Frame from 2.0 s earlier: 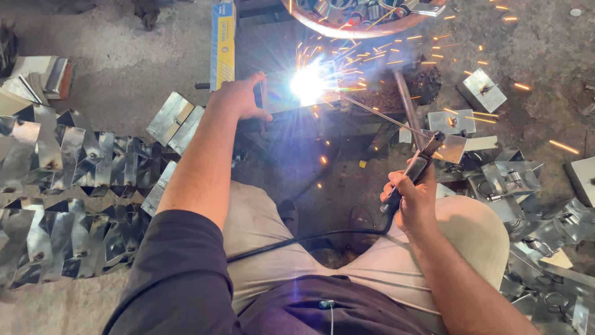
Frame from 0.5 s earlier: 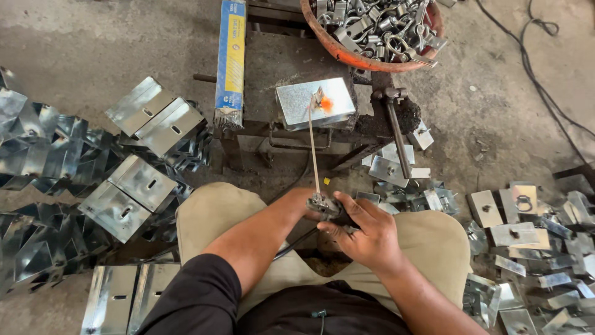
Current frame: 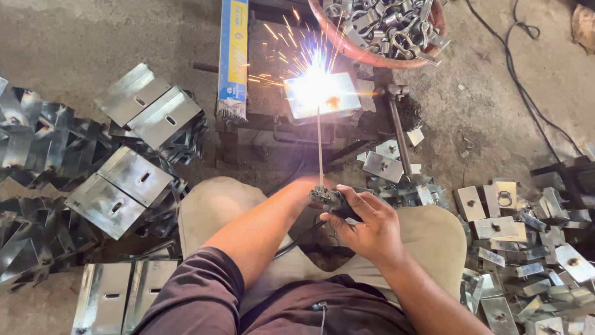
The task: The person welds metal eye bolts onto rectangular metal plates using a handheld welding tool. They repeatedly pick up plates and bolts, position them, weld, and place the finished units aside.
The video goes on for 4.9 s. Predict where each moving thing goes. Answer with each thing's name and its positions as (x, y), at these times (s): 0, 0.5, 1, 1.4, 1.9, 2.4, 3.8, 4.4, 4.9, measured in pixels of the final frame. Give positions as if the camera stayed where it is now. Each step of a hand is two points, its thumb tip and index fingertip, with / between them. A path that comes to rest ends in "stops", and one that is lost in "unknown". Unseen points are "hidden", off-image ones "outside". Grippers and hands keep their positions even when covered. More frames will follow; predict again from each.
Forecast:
black welding electrode holder: (337, 204) (335, 204) (336, 202) (338, 211) (339, 204) (339, 202) (432, 279) (442, 277) (457, 281)
folded metal plate with eye bolt: (322, 96) (322, 96) (322, 96) (322, 96) (322, 96) (322, 96) (336, 91) outside hidden
left hand: (348, 212)/(348, 194) (348, 212)/(348, 193) (350, 212)/(350, 193) (347, 212)/(349, 192) (347, 212)/(349, 192) (347, 211)/(349, 190) (316, 122)/(331, 87) outside (353, 170)/(365, 139)
right hand: (323, 219)/(338, 183) (321, 218)/(336, 187) (321, 216)/(335, 186) (323, 228)/(339, 196) (325, 218)/(339, 187) (327, 215)/(340, 186) (444, 276)/(433, 282) (446, 295)/(440, 299) (499, 274)/(490, 276)

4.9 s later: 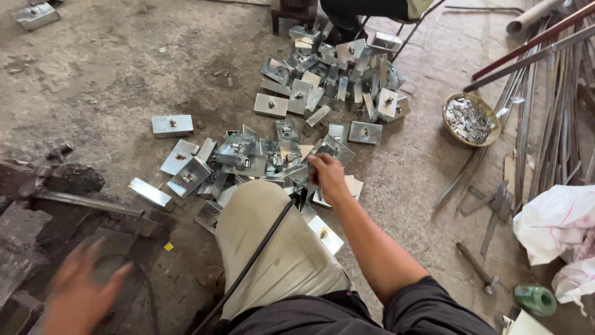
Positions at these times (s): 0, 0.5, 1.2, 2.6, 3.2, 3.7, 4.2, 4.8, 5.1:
slotted rectangular metal plate: hidden hidden hidden outside outside outside outside outside (1, 317)
steel-handled hammer: (79, 202) (79, 202) (79, 202) (79, 202) (79, 202) (79, 202) (79, 202) (67, 190) (67, 185)
left hand: (128, 269)/(98, 239) outside outside outside outside outside outside outside outside
right hand: (311, 157)/(311, 164) (96, 207)/(97, 204) (49, 230)/(55, 228) (4, 267)/(9, 264) (43, 277)/(48, 275) (41, 270)/(46, 266) (6, 291)/outside (109, 203)/(101, 172) (105, 200)/(121, 193)

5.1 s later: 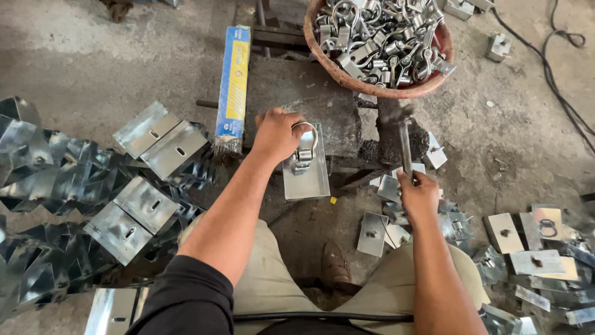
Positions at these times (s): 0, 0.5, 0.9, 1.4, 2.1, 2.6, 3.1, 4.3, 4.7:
black welding electrode holder: hidden hidden hidden hidden hidden hidden (529, 272) (398, 203) (396, 203)
slotted rectangular metal plate: (306, 163) (308, 161) (304, 155) (314, 116) (297, 117) (301, 112) stops
metal eye bolt with ring: (305, 146) (309, 143) (300, 145) (315, 116) (297, 108) (300, 106) stops
steel-handled hammer: (405, 149) (390, 171) (400, 168) (394, 151) (384, 155) stops
left hand: (308, 127)/(303, 126) (312, 124)/(312, 124) (299, 126)/(294, 110) (305, 118)/(296, 114) (298, 109)/(299, 102) (299, 105)/(297, 102) (296, 103)/(295, 98) stops
right hand: (399, 175)/(403, 179) (383, 201)/(383, 200) (402, 200)/(404, 199) (400, 187)/(411, 178) (389, 185)/(396, 172) (494, 278)/(502, 273) (517, 281)/(519, 267) (379, 210)/(395, 192) (377, 210)/(393, 191)

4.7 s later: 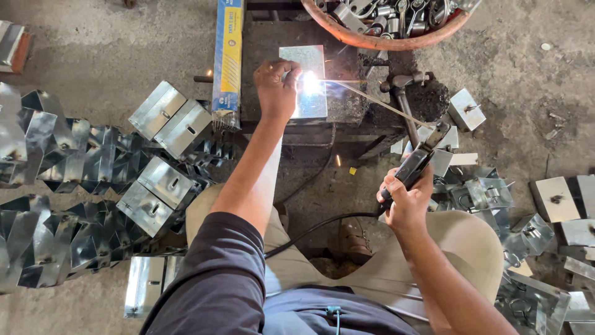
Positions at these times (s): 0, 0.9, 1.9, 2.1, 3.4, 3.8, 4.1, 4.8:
black welding electrode holder: (411, 168) (403, 168) (444, 172) (443, 178) (416, 175) (410, 176) stops
slotted rectangular metal plate: (303, 82) (303, 82) (298, 86) (286, 87) (306, 101) stops
metal eye bolt with ring: (305, 80) hidden (300, 81) (287, 102) (306, 99) (307, 98) hidden hidden
left hand: (297, 72)/(296, 69) (287, 74)/(290, 61) (326, 117)/(273, 97) (263, 110)/(278, 97) (266, 134)/(263, 81) (266, 135)/(262, 81) (265, 134)/(261, 79) (266, 132)/(258, 76)
right hand: (389, 178)/(408, 156) (375, 183)/(402, 158) (447, 176)/(444, 158) (450, 179)/(445, 160) (394, 181)/(418, 155) (390, 182)/(413, 153) stops

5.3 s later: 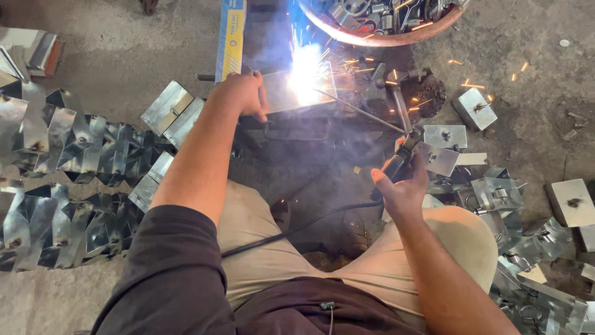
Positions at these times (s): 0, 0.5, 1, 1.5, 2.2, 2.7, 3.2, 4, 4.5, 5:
black welding electrode holder: (397, 165) (414, 157) (389, 179) (319, 193) (321, 188) (322, 187) (321, 187) (381, 166) (561, 266) (525, 302)
slotted rectangular metal plate: (297, 89) (295, 90) (294, 93) (294, 93) (294, 93) (294, 93) (294, 93) (294, 93) (311, 91) (300, 78)
metal eye bolt with ring: hidden (295, 89) (296, 93) (296, 93) (296, 93) (296, 93) (296, 93) (296, 93) (310, 89) (305, 75)
left hand: (261, 122)/(252, 72) (258, 124)/(253, 74) (287, 131)/(271, 102) (353, 189)/(356, 181) (354, 189)/(356, 180) (355, 189)/(357, 180) (357, 191)/(359, 180) (349, 182)/(347, 163) (288, 130)/(266, 73) (320, 127)/(339, 80)
right hand: (375, 173)/(397, 142) (402, 154)/(417, 136) (372, 193)/(400, 162) (287, 213)/(284, 187) (287, 205)/(279, 176) (290, 203)/(283, 175) (292, 202)/(286, 176) (386, 170)/(402, 147) (578, 236)/(564, 223) (542, 297)/(525, 298)

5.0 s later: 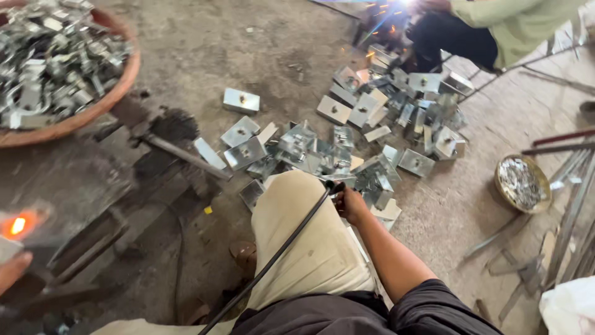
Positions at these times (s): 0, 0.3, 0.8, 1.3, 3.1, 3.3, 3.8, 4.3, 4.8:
black welding electrode holder: (338, 194) (334, 183) (333, 180) hidden hidden hidden hidden hidden hidden
slotted rectangular metal plate: (14, 233) (153, 213) (386, 99) (386, 99) hidden hidden hidden hidden hidden
metal eye bolt with ring: (17, 226) (197, 164) (386, 98) hidden hidden hidden hidden hidden hidden
left hand: (91, 247)/(62, 198) (165, 220)/(171, 164) (249, 183)/(233, 155) outside unknown
right hand: (341, 182)/(337, 191) (339, 183)/(343, 193) (353, 167)/(354, 175) (300, 139)/(305, 147) (181, 191)/(205, 194) (177, 195)/(199, 197) (187, 185)/(203, 178) (195, 179)/(210, 174) (163, 184)/(175, 183)

